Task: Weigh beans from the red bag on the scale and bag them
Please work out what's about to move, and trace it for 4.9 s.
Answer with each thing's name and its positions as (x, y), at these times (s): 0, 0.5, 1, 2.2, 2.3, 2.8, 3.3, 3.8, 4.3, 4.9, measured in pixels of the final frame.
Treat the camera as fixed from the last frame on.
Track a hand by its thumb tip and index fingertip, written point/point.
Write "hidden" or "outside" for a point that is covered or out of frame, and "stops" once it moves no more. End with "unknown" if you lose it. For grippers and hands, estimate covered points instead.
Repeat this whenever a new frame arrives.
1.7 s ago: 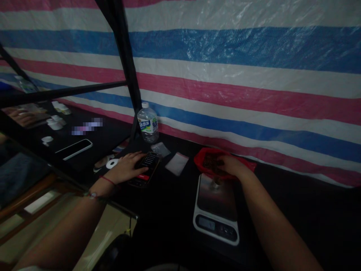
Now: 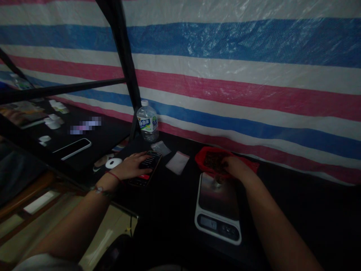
left hand: (152, 170)/(152, 157) (152, 169)/(152, 155) (154, 169)/(154, 154) (224, 189)/(229, 178) (221, 189)/(226, 178) (220, 187)/(224, 176) (167, 165)/(167, 157) (154, 170)/(151, 157) (152, 171)/(151, 156) (147, 179)/(151, 166)

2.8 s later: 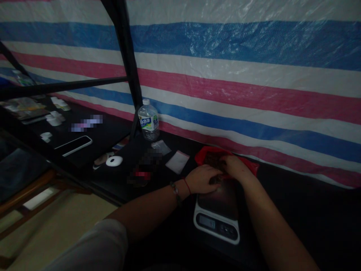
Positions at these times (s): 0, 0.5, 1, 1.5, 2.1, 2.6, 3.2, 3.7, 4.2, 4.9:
left hand: (220, 187)/(224, 176) (167, 164)/(167, 156) (154, 168)/(152, 156) (152, 170)/(151, 155) (147, 177)/(151, 165) (162, 180)/(165, 166) (226, 189)/(222, 167) (219, 185)/(216, 176) (219, 185)/(215, 177) (187, 165)/(190, 167)
right hand: (224, 164)/(219, 164) (224, 164)/(221, 165) (224, 165)/(220, 165) (223, 165)/(220, 166) (223, 165)/(221, 166) (225, 164)/(223, 166) (229, 168)/(221, 168) (224, 176)/(218, 175) (219, 176)/(216, 175) (221, 171)/(216, 172)

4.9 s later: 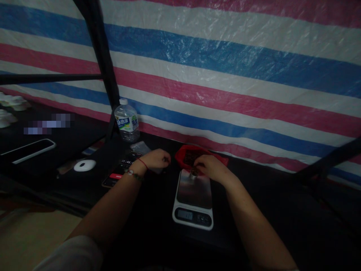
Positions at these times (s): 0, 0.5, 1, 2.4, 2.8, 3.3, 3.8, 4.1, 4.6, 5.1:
small clear zip bag: (158, 168) (158, 168) (158, 168) (158, 168) (158, 168) (158, 168) (158, 168) (158, 168) (158, 168) (161, 160)
left hand: (167, 164)/(170, 166) (172, 171)/(174, 172) (192, 172)/(193, 172) (195, 179)/(196, 168) (195, 175)/(195, 165) (195, 175)/(193, 169) (194, 175)/(192, 168) (195, 176)/(194, 165) (196, 182)/(197, 164) (170, 157)/(160, 152)
right hand: (198, 166)/(193, 168) (197, 166)/(192, 168) (198, 167)/(194, 170) (204, 164)/(198, 163) (199, 160)/(195, 158) (194, 166)/(190, 165) (198, 167)/(190, 165) (199, 164)/(192, 163) (201, 170)/(198, 171) (203, 164)/(201, 167)

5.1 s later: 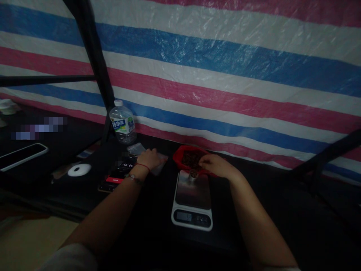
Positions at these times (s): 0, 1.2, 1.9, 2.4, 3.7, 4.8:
small clear zip bag: (159, 162) (195, 154) (194, 156) (187, 157) (183, 165) (182, 161)
left hand: (168, 158)/(157, 154) (190, 160)/(200, 146) (191, 167)/(189, 165) (189, 165)/(185, 171) (189, 174)/(192, 156) (189, 170)/(186, 157)
right hand: (201, 165)/(199, 168) (195, 158)/(194, 163) (188, 161)/(192, 167) (188, 164)/(191, 170) (186, 168)/(183, 168) (195, 177)/(195, 166)

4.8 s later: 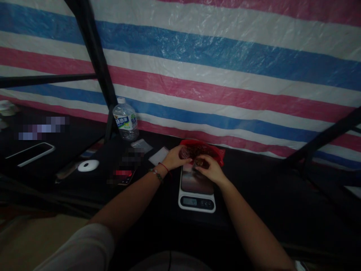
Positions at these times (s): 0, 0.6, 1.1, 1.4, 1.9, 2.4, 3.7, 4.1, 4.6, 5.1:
small clear plastic cup: (198, 163) (199, 161) (199, 160) (200, 160) (202, 162) (196, 170) (195, 171) (195, 172) (196, 171) (201, 176)
small clear zip bag: (185, 153) (191, 162) (191, 162) (190, 160) (177, 152) (175, 151) (179, 148) (188, 168) (190, 168) (194, 173)
left hand: (192, 161)/(189, 150) (199, 171)/(197, 158) (200, 171)/(198, 159) (199, 168)/(197, 158) (173, 140)/(186, 143) (173, 140)/(184, 142) (183, 150)/(182, 146) (193, 175)/(194, 163) (194, 176)/(198, 167) (201, 182)/(207, 167)
right hand: (197, 167)/(197, 158) (199, 166)/(198, 158) (201, 164)/(198, 153) (202, 164)/(199, 151) (202, 168)/(199, 156) (197, 177)/(194, 162) (194, 157)/(189, 154) (196, 157)/(192, 155) (194, 159)/(191, 153) (194, 158)/(190, 152)

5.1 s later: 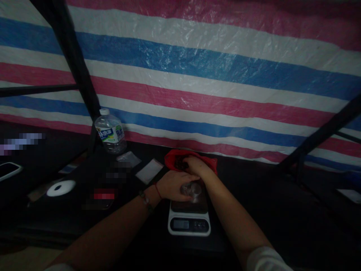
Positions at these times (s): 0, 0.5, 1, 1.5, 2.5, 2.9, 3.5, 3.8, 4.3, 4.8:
small clear plastic cup: (194, 189) (194, 192) (178, 167) (177, 166) (178, 164) stops
left hand: (193, 199)/(199, 181) (195, 196)/(192, 192) (181, 172)/(181, 164) (181, 171)/(182, 165) (182, 169)/(181, 163) (182, 168)/(181, 162) (182, 168)/(180, 161) (182, 167)/(180, 161) (180, 165)/(178, 158) (181, 167)/(181, 161)
right hand: (186, 169)/(182, 163) (186, 169)/(182, 166) (186, 170)/(183, 167) (185, 169)/(183, 168) (184, 163)/(180, 162) (183, 162)/(179, 157) (184, 157)/(177, 155) (185, 156)/(178, 155) (183, 168)/(180, 164) (186, 168)/(183, 166)

